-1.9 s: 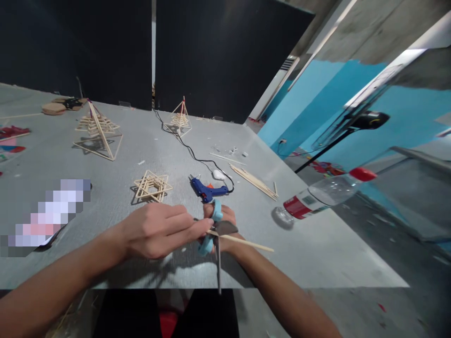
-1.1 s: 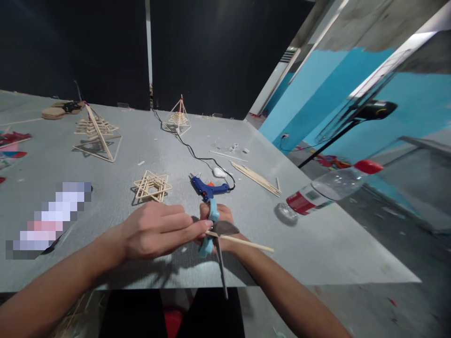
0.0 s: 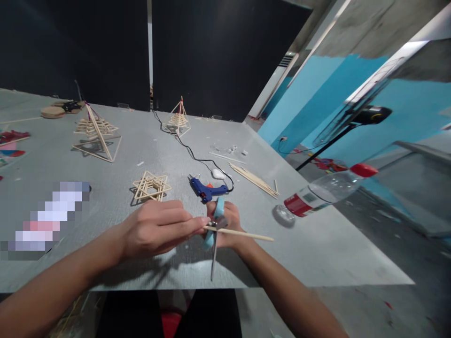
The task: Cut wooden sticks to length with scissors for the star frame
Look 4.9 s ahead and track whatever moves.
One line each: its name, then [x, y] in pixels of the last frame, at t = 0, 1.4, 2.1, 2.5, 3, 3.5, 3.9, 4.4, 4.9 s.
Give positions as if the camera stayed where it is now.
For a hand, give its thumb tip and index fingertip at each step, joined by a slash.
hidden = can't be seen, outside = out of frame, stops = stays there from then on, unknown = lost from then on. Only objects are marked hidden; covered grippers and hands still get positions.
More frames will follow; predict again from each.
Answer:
light blue scissors: [216, 232] [210, 219] [261, 224] [261, 217] [260, 205] [257, 209] [262, 212] [281, 230] [281, 230]
wooden stick: [235, 232] [222, 212] [189, 193] [190, 192] [200, 201] [201, 208] [199, 219] [208, 232] [210, 256]
left hand: [195, 230]/[207, 224] [194, 221]/[202, 222] [188, 194]/[188, 204] [188, 196]/[188, 205] [193, 207]/[196, 214] [197, 218]/[193, 221] [198, 226]/[194, 222] [195, 235]/[197, 234] [203, 259]/[207, 263]
right hand: [200, 226]/[215, 226] [191, 223]/[199, 218] [258, 229]/[263, 224] [261, 231]/[264, 223] [262, 218]/[267, 211] [255, 221]/[256, 212] [264, 224]/[269, 219] [228, 228]/[229, 227] [214, 264]/[223, 276]

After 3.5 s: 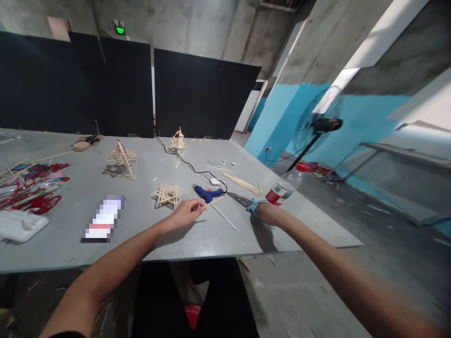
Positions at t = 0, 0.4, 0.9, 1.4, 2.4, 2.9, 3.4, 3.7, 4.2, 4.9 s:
light blue scissors: [250, 205] [254, 206] [259, 208] [259, 208] [259, 208] [259, 208] [255, 207] [252, 207] [258, 189] [220, 196]
wooden stick: [209, 203] [209, 211] [216, 220] [219, 229] [220, 224] [207, 212] [200, 200] [201, 198] [202, 199] [202, 206]
left hand: [207, 209]/[205, 213] [208, 215]/[205, 215] [207, 222]/[208, 223] [215, 232]/[218, 237] [221, 225]/[223, 232] [211, 208]/[210, 215] [204, 195]/[205, 201] [204, 196]/[205, 200] [205, 200]/[205, 207] [197, 206]/[203, 206]
right hand: [251, 215]/[251, 209] [257, 216]/[260, 212] [229, 215]/[230, 217] [222, 230]/[229, 241] [219, 222]/[220, 232] [204, 220]/[203, 221] [263, 211]/[264, 211] [256, 215]/[262, 216] [245, 202]/[246, 204] [227, 199]/[225, 198]

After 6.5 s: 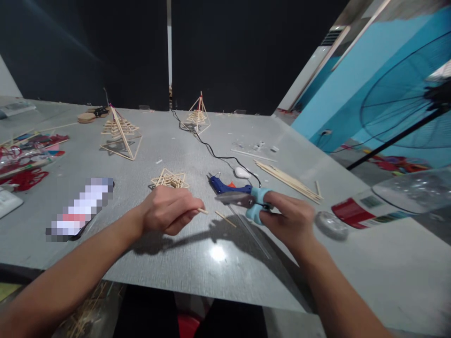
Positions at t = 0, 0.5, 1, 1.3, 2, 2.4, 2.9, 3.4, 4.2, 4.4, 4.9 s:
light blue scissors: [248, 201] [241, 209] [239, 209] [238, 209] [236, 210] [237, 211] [237, 211] [245, 210] stops
right hand: [261, 203]/[261, 211] [258, 206]/[256, 211] [257, 207]/[254, 213] [255, 208]/[254, 214] [252, 207]/[251, 214] [252, 207]/[252, 214] [257, 208]/[253, 214] [267, 210]/[260, 214] [258, 208]/[252, 211] [257, 209]/[253, 213] [257, 208]/[257, 215]

